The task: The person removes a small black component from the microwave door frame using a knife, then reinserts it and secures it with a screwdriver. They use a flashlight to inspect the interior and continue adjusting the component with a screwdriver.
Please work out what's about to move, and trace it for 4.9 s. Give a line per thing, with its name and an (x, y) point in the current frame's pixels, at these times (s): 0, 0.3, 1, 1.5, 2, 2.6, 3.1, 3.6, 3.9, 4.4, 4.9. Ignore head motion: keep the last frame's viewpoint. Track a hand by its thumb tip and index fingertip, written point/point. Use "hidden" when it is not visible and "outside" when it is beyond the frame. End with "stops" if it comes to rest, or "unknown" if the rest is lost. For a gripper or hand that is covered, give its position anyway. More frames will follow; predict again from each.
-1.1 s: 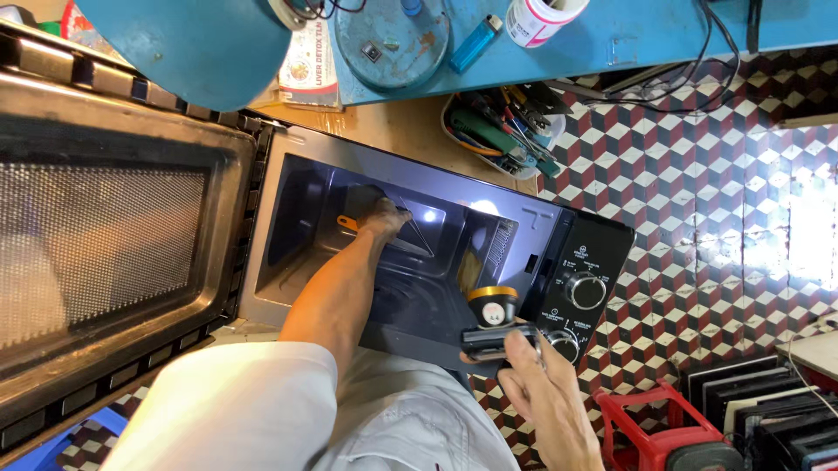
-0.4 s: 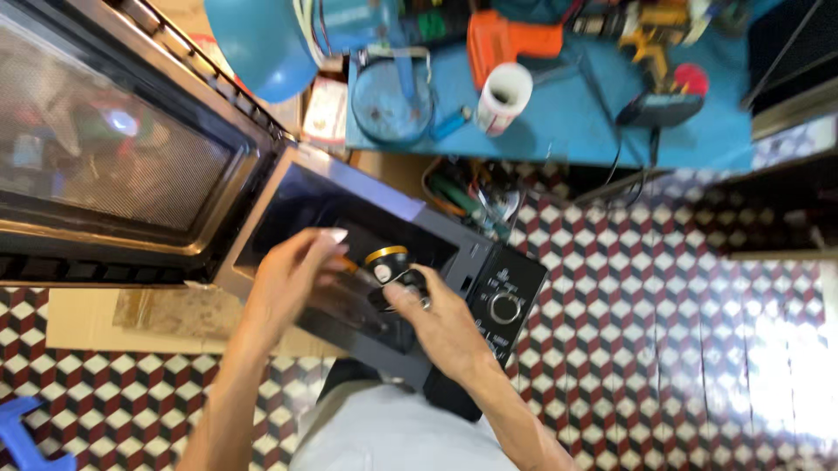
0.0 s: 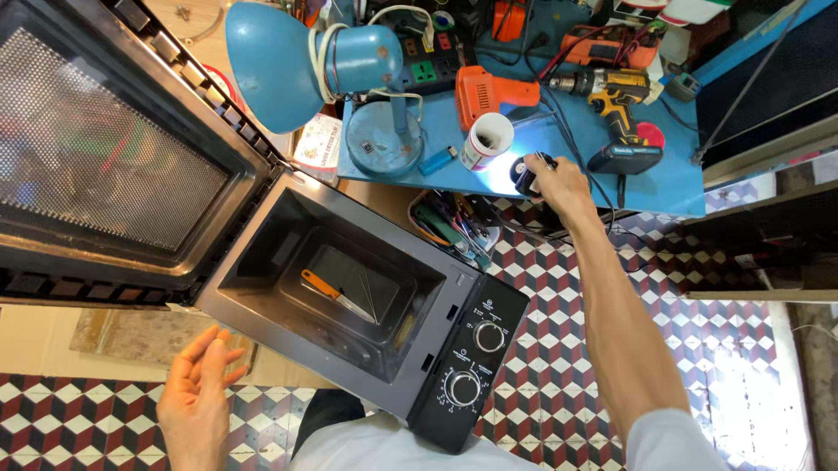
black headlamp flashlight with gold rim: (530, 174) (523, 169) (506, 152) (516, 153) (514, 156) (515, 163) stops
left hand: (217, 344)/(219, 329) (216, 339)/(215, 326) (193, 316)/(194, 299) (182, 344)/(184, 325) (187, 346)/(191, 330) (13, 346)/(16, 332) unknown
right hand: (529, 159)/(545, 176) (521, 151)/(535, 176) (489, 144)/(522, 143) (503, 154)/(536, 135) (509, 142)/(523, 149) (564, 134)/(560, 135) (487, 331)/(466, 334) (448, 329)/(430, 327) (462, 360)/(447, 354) outside (451, 442)/(450, 417)

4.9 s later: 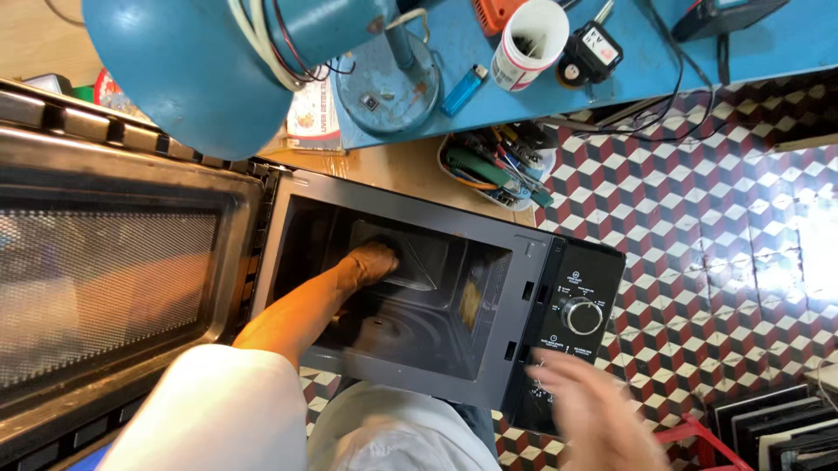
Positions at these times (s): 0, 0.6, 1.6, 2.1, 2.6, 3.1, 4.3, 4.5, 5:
orange-handled knife: (397, 280) hidden hidden (348, 214) (531, 229) (664, 217) (648, 3) outside outside
small black component: hidden hidden (273, 390) (343, 342) (432, 280) (518, 204) hidden hidden hidden
left hand: (399, 266)/(395, 267) (343, 262)/(340, 244) (282, 387)/(273, 368) (292, 370)/(281, 349) (415, 275)/(420, 264) (493, 206)/(507, 208) (561, 32)/(536, 7) (547, 61)/(523, 53) (465, 55)/(433, 34)
right hand: (574, 400)/(562, 369) (405, 262)/(408, 260) (354, 283)/(358, 287) (338, 238)/(335, 241) (501, 254)/(478, 254) (613, 236)/(592, 258) (652, 14)/outside outside outside

